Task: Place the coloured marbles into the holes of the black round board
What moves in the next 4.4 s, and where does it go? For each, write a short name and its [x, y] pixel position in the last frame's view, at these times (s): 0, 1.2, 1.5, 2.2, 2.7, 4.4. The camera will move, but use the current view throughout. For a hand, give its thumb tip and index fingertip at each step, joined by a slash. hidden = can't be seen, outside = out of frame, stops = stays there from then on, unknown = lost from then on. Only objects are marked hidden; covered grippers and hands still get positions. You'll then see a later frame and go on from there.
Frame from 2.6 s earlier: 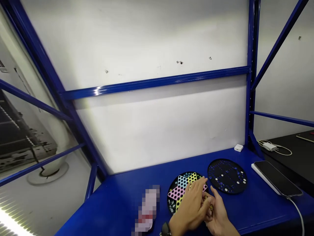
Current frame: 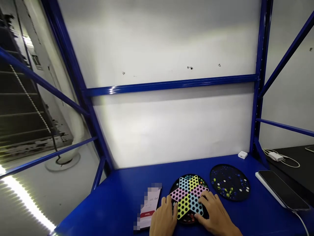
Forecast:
black round board with coloured star: [189, 197] [197, 195] stops
left hand: [171, 205]/[173, 203] [181, 196]/[182, 195] [179, 187]/[179, 197] [191, 200]/[194, 201] [179, 198]/[179, 201] [196, 209]/[194, 201]
right hand: [198, 214]/[197, 204] [199, 207]/[200, 195] [202, 197]/[204, 194] [204, 205]/[202, 213] [204, 203]/[201, 210] [224, 173]/[227, 184]

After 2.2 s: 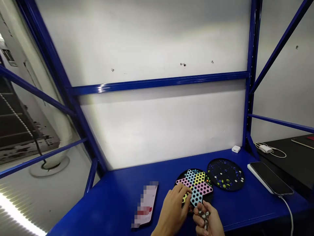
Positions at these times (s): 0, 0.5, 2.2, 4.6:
handful of white marbles: [205, 218] [207, 217] hidden [227, 179]
left hand: [188, 195]/[190, 195] [176, 194]/[176, 196] [192, 202]/[191, 195] [177, 197]/[177, 191]
right hand: [200, 198]/[199, 206] [200, 196]/[197, 203] [218, 167]/[221, 177] [190, 217]/[189, 202]

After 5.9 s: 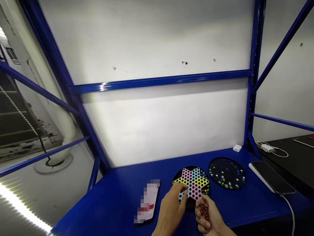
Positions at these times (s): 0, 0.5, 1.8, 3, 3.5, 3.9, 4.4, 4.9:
handful of red marbles: [205, 211] [204, 210] [239, 178] stops
handful of light blue marbles: [204, 174] [204, 174] hidden [204, 174] [204, 174] [205, 174] [221, 170] [223, 174]
left hand: [186, 193]/[188, 193] [178, 187]/[178, 189] [192, 199]/[189, 185] stops
right hand: [200, 195]/[197, 206] [201, 190]/[197, 203] [204, 170]/[202, 169] [200, 170]/[202, 175] [200, 170]/[204, 177] [201, 168]/[205, 177] [218, 163]/[221, 169] [204, 190]/[206, 189]

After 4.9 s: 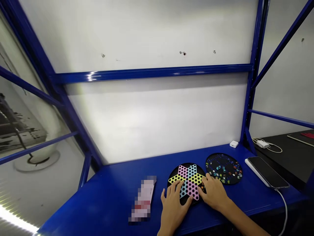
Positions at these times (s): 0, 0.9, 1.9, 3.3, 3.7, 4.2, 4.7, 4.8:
handful of yellow and orange marbles: [201, 188] [201, 189] [203, 187] [203, 178] [204, 179] [206, 176] [214, 174] [216, 173]
left hand: [187, 196]/[185, 182] [187, 195]/[185, 182] [187, 195]/[186, 182] [186, 194]/[186, 192] stops
right hand: [200, 186]/[202, 184] [199, 190]/[199, 187] [201, 184]/[204, 189] [200, 175]/[201, 177] [200, 174]/[202, 182] [202, 168]/[203, 180] [216, 163]/[218, 164] [210, 167]/[211, 166]

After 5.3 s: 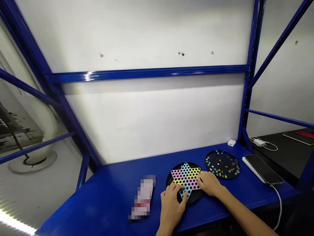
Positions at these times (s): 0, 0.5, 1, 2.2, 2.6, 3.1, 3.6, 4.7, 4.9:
handful of dark blue marbles: hidden hidden hidden hidden hidden hidden hidden [237, 152] [232, 158]
right hand: [198, 176]/[200, 183] [202, 166]/[203, 176] [210, 178]/[208, 179] [191, 196]/[184, 187] [191, 194]/[186, 187] [235, 162]/[232, 159] unknown

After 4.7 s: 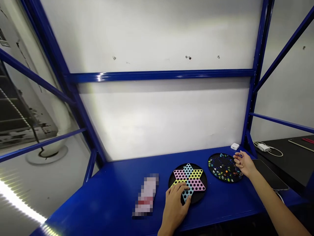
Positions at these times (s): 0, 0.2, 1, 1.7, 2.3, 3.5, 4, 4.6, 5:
handful of dark blue marbles: [240, 156] [235, 162] [231, 170] [238, 165] [233, 177] [201, 167] [204, 176] [207, 179] [207, 179]
left hand: [188, 196]/[190, 190] [188, 196]/[190, 190] [188, 195]/[190, 190] [191, 205]/[195, 190] stops
right hand: [237, 151]/[236, 155] [232, 158]/[233, 163] [230, 169]/[232, 173] [234, 160]/[237, 166] [230, 180]/[233, 180] [199, 160]/[200, 171] [201, 172]/[201, 176] [229, 160]/[225, 156] [227, 158]/[226, 158]

